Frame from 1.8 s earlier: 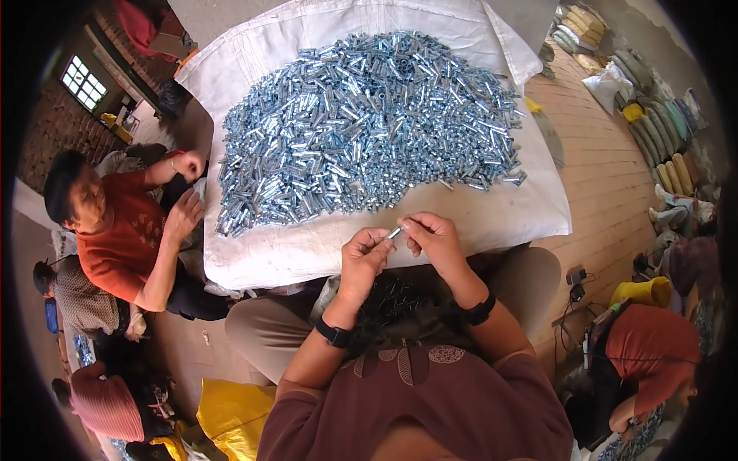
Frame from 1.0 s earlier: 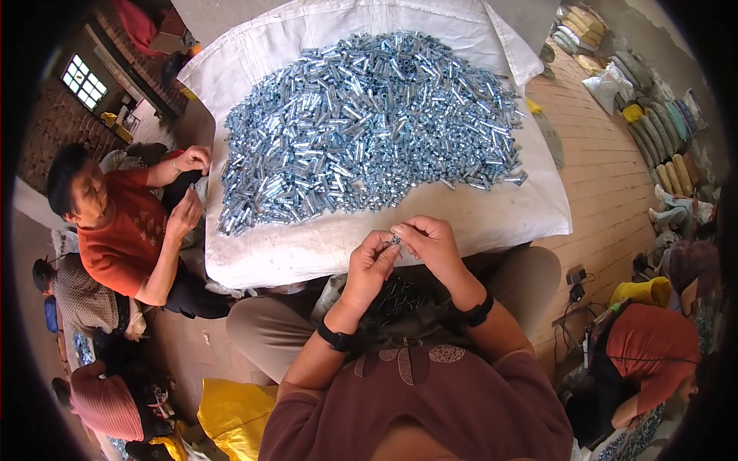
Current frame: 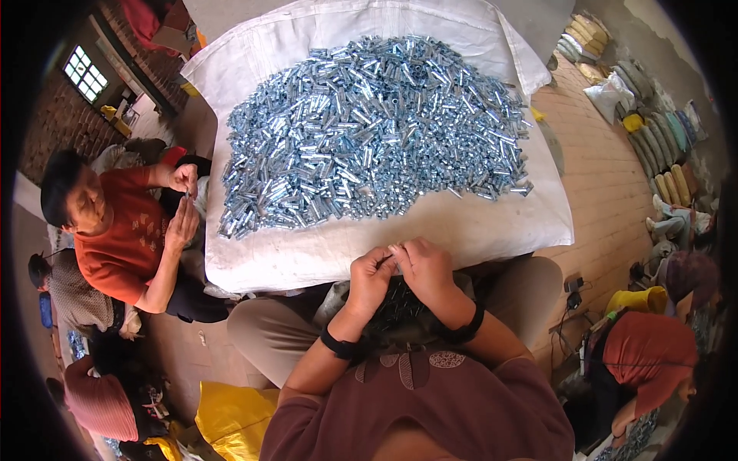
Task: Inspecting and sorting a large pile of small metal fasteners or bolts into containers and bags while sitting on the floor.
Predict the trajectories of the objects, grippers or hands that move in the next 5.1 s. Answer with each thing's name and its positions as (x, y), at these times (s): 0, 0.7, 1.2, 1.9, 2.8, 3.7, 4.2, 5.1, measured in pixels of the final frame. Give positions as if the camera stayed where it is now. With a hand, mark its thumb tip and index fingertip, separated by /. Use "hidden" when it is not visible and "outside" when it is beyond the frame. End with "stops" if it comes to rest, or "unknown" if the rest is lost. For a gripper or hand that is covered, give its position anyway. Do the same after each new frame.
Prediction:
left hand: (395, 259)/(398, 256) (383, 276)/(382, 267) (384, 270)/(383, 262) (426, 109)/(422, 92) (388, 159)/(392, 142) (377, 180)/(391, 163) (381, 217)/(381, 206) (413, 242)/(414, 236)
right hand: (394, 249)/(407, 255) (367, 218)/(368, 211) (413, 196)/(414, 191) (412, 198)/(414, 194) (415, 194)/(416, 187) (441, 211)/(448, 206) (439, 217)/(443, 210) (437, 225)/(433, 220)

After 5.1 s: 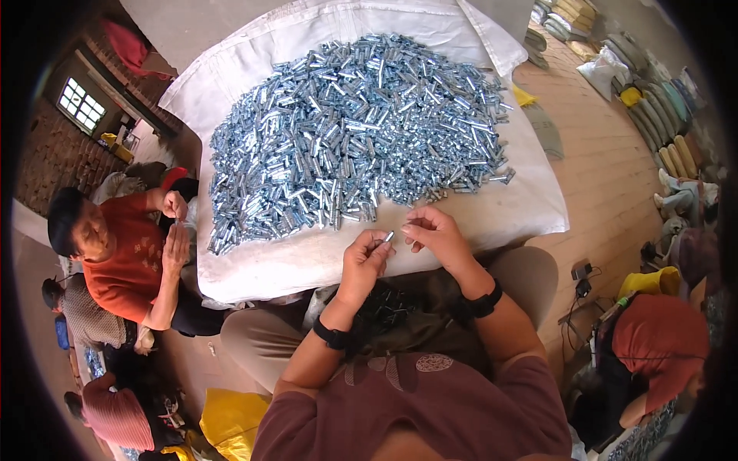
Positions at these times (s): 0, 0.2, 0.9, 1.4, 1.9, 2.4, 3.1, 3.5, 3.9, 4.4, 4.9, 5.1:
silver metal anchor bolt: hidden hidden hidden hidden hidden (388, 224) (397, 232) (394, 235) (380, 243) hidden hidden hidden
left hand: (387, 244)/(387, 238) (397, 248)/(399, 240) (396, 251)/(398, 247) (389, 255)/(383, 253) (369, 215)/(367, 212) (387, 229)/(383, 222) (394, 238)/(394, 234) (390, 239)/(392, 237) (384, 247)/(385, 246) (374, 207)/(377, 204) (382, 224)/(382, 218) (388, 231)/(391, 225)
right hand: (409, 225)/(406, 219) (412, 226)/(407, 227) (403, 237)/(406, 240) (408, 223)/(417, 219) (409, 212)/(418, 209) (405, 217)/(398, 215) (405, 225)/(401, 230) (400, 233)/(404, 231) (391, 239)/(394, 238) (405, 207)/(416, 206) (406, 210)/(402, 209) (406, 218)/(399, 218)

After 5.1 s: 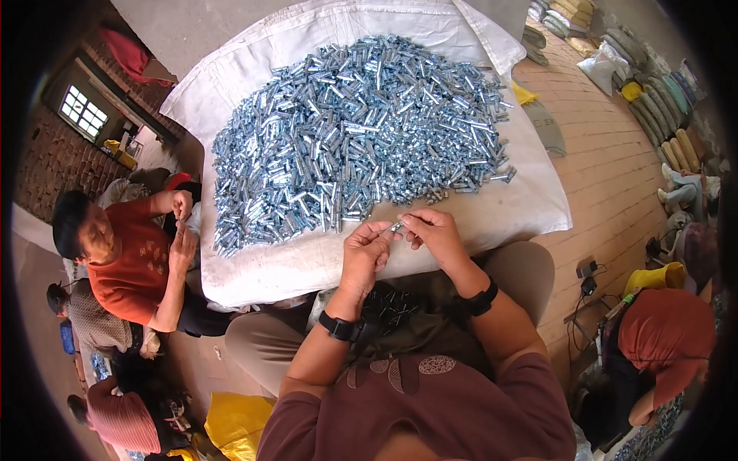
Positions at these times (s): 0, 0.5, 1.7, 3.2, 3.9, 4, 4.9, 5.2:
left hand: (389, 233)/(391, 227) (391, 237)/(394, 232) (389, 241)/(388, 235) (389, 242)/(394, 239) stops
right hand: (406, 219)/(399, 220) (402, 227)/(407, 225) (404, 228)/(398, 220) (405, 225)/(403, 233) (404, 228)/(405, 233) (404, 229)/(404, 234) (402, 234)/(404, 236) (406, 229)/(402, 232)

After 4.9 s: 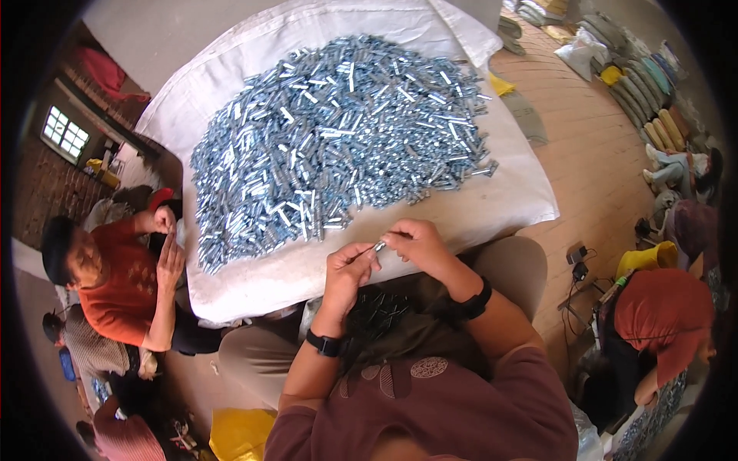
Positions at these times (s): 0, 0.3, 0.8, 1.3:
silver metal anchor bolt: (378, 247) (377, 245) (378, 255) (370, 298)
left hand: (370, 251)/(377, 247) (368, 249)/(377, 247) (373, 261)/(382, 259) (363, 301)/(373, 301)
right hand: (385, 238)/(388, 239) (389, 232)/(385, 236) (386, 249)/(380, 244) (376, 293)/(369, 289)

